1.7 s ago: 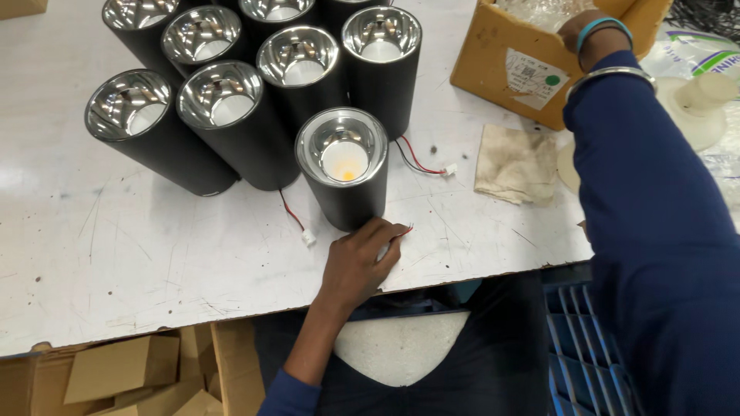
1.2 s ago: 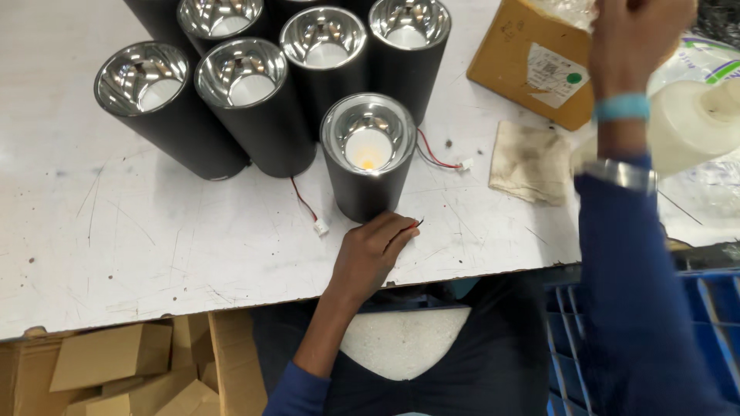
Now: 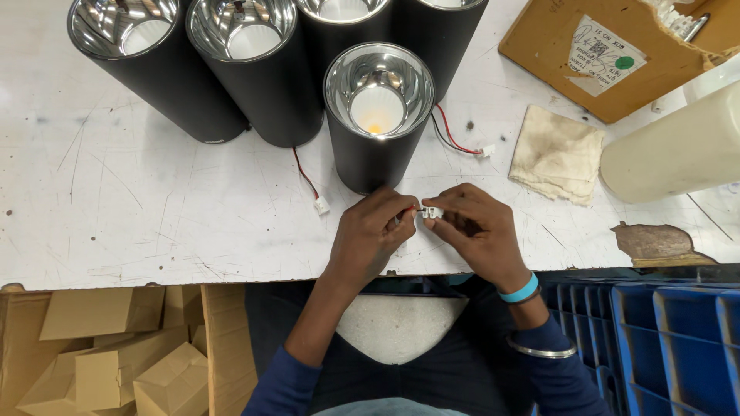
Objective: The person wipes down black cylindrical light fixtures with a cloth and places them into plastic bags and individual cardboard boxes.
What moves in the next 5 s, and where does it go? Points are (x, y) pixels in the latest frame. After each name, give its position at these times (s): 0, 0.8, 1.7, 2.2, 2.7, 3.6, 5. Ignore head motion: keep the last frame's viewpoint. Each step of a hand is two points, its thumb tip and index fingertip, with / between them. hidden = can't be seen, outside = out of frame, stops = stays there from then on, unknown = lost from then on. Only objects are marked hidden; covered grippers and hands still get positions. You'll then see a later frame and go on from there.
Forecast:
black cylindrical light fixture: (376, 120) (376, 120) (376, 120) (376, 120) (376, 120) (395, 103) (428, 129)
small white wire connector: (431, 213) (436, 213) (436, 208) (437, 210) (437, 209) (445, 197) hidden
left hand: (415, 213)/(415, 206) (415, 220)/(415, 213) (417, 215)/(420, 205) (421, 215)/(417, 207) (419, 219)/(418, 213) (404, 168)/(362, 141) (184, 389)/(129, 396)
right hand: (428, 224)/(426, 201) (426, 223)/(424, 209) (433, 215)/(429, 203) (432, 217)/(430, 207) (433, 215)/(429, 206) (443, 197)/(453, 169) unknown

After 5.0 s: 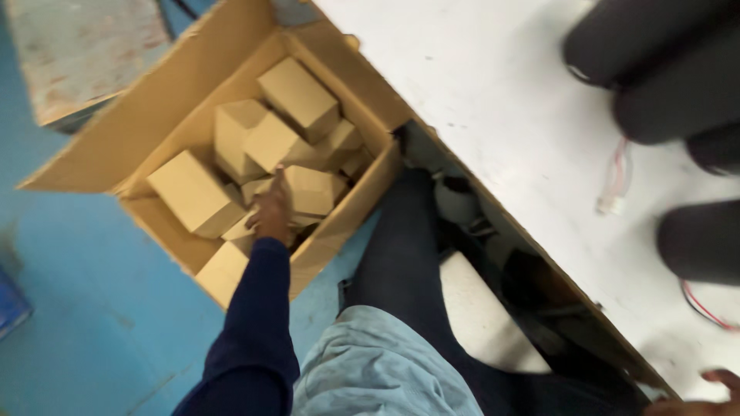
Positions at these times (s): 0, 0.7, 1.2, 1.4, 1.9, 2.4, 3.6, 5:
small brown cardboard box: hidden (670, 224) (712, 162) (705, 174) (739, 178) (711, 207) (735, 208) outside
clear plastic bag: hidden hidden hidden hidden hidden hidden (714, 169) outside
left hand: (313, 209)/(280, 176) (497, 289)/(424, 133) (574, 229)/(687, 44) (581, 167)/(680, 61) (734, 186)/outside outside/(713, 143) (700, 153)/outside outside

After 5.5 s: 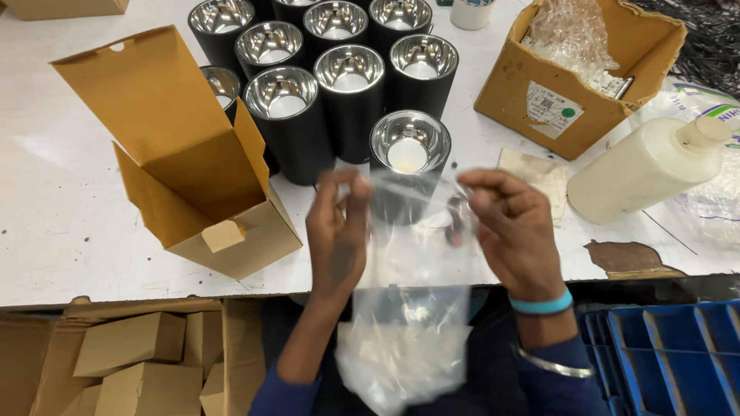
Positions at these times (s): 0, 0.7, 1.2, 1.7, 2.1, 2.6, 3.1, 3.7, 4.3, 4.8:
black cylindrical light fixture: (407, 164) (412, 175) (461, 213) (416, 199) (420, 189) (427, 191) (507, 155) (489, 111) (476, 125) (456, 172)
small white wire connector: hidden hidden (526, 98) (495, 137) (482, 140) (525, 152) hidden hidden hidden (508, 104)
small brown cardboard box: (214, 208) (214, 208) (214, 208) (214, 208) (214, 208) (214, 208) (298, 216) (418, 212) (423, 210) (431, 201)
clear plastic bag: (410, 289) (427, 160) (460, 204) (417, 192) (427, 182) (427, 184) (500, 165) (489, 110) (486, 118) (461, 179)
left hand: (365, 189)/(370, 193) (376, 188)/(377, 174) (425, 128)/(417, 125) (383, 143)/(362, 126) (437, 188)/(393, 133) (282, 202)/(278, 178) (311, 265)/(226, 151) (439, 219)/(355, 124) (437, 231)/(353, 123) (450, 233)/(365, 119)
right hand: (480, 189)/(468, 178) (443, 165)/(442, 173) (536, 116)/(538, 114) (492, 151)/(513, 117) (422, 246)/(436, 165) (405, 198)/(442, 136) (571, 151)/(598, 88) (508, 92)/(542, 65) (434, 176)/(497, 84) (446, 167)/(450, 150)

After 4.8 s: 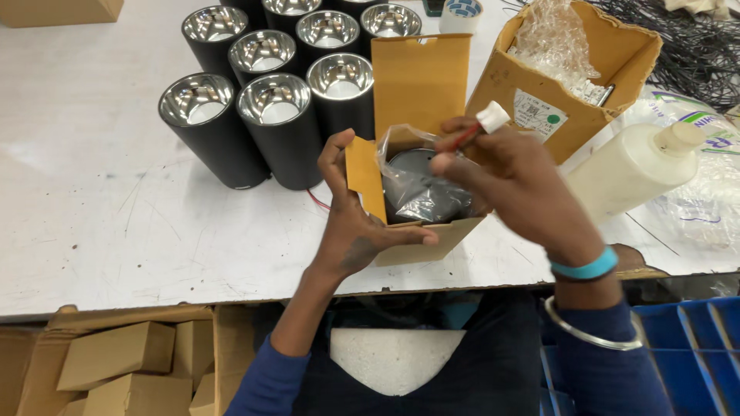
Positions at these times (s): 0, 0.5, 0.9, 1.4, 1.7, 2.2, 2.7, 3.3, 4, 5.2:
small white wire connector: (493, 117) (468, 129) hidden hidden hidden hidden hidden hidden hidden hidden
small brown cardboard box: (422, 210) (433, 214) (428, 212) (423, 211) (438, 199) (424, 191) (423, 194) (421, 194) (348, 202) outside
left hand: (439, 242)/(357, 131) (406, 160)/(412, 148) (417, 156)/(417, 155) (405, 176)/(389, 132) (441, 243)/(435, 193) (433, 253)/(429, 218) (434, 257)/(422, 217) (435, 262)/(421, 218) (345, 229)/(302, 198) outside
right hand: (436, 178)/(440, 160) (472, 140)/(461, 117) (458, 158)/(453, 149) (490, 199)/(483, 195) (461, 220)/(467, 179) (466, 223)/(470, 203) (442, 250)/(450, 236) (444, 237)/(452, 219) (466, 216)/(453, 213) (453, 219)/(461, 219)

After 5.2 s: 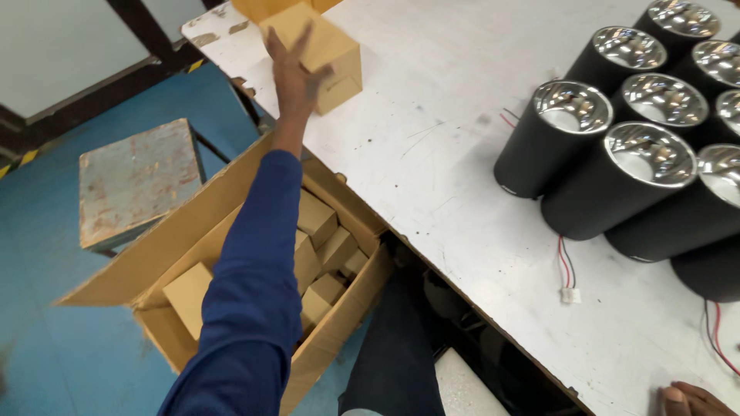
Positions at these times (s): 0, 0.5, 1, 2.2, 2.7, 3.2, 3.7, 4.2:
small brown cardboard box: (317, 58) (339, 77) stops
small brown cardboard box: (303, 260) (303, 260) (407, 285) outside (733, 361) (715, 348) (453, 182) (488, 181)
clear plastic bag: hidden hidden hidden outside outside outside outside (558, 364)
black cylindrical light fixture: (619, 179) (619, 179) (619, 179) (619, 179) (619, 179) (619, 179) (619, 179) (617, 222)
left hand: (339, 64)/(311, 21) (302, 257)/(268, 224) (379, 360)/(377, 254) outside outside (717, 334)/(684, 214) (436, 195)/(395, 83) (430, 220)/(384, 171)

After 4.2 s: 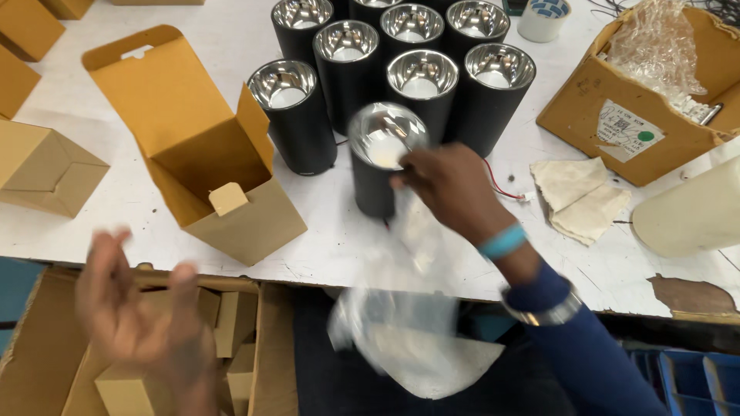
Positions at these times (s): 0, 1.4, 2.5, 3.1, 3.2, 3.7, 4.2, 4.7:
small brown cardboard box: (225, 196) (225, 196) (225, 196) (225, 196) (225, 196) (346, 209) (360, 208) (369, 177)
clear plastic bag: (405, 295) (448, 209) (452, 184) (492, 201) (548, 193) (435, 99) (348, 140) (382, 171)
black cylindrical light fixture: (384, 158) (434, 213) (442, 203) (481, 209) (528, 206) (400, 97) (345, 151) (382, 176)
left hand: (217, 260)/(117, 249) (383, 194)/(391, 197) (416, 189)/(398, 141) (281, 208)/(269, 152) (201, 174)/(168, 126) (263, 182)/(266, 129) (290, 171)/(285, 120) (428, 200)/(369, 116)
right hand: (396, 179)/(406, 168) (511, 247)/(511, 249) (518, 194)/(557, 152) (464, 227)/(522, 158) (502, 218)/(577, 149) (349, 185)/(413, 90) (315, 191)/(363, 127) (406, 80)/(410, 42)

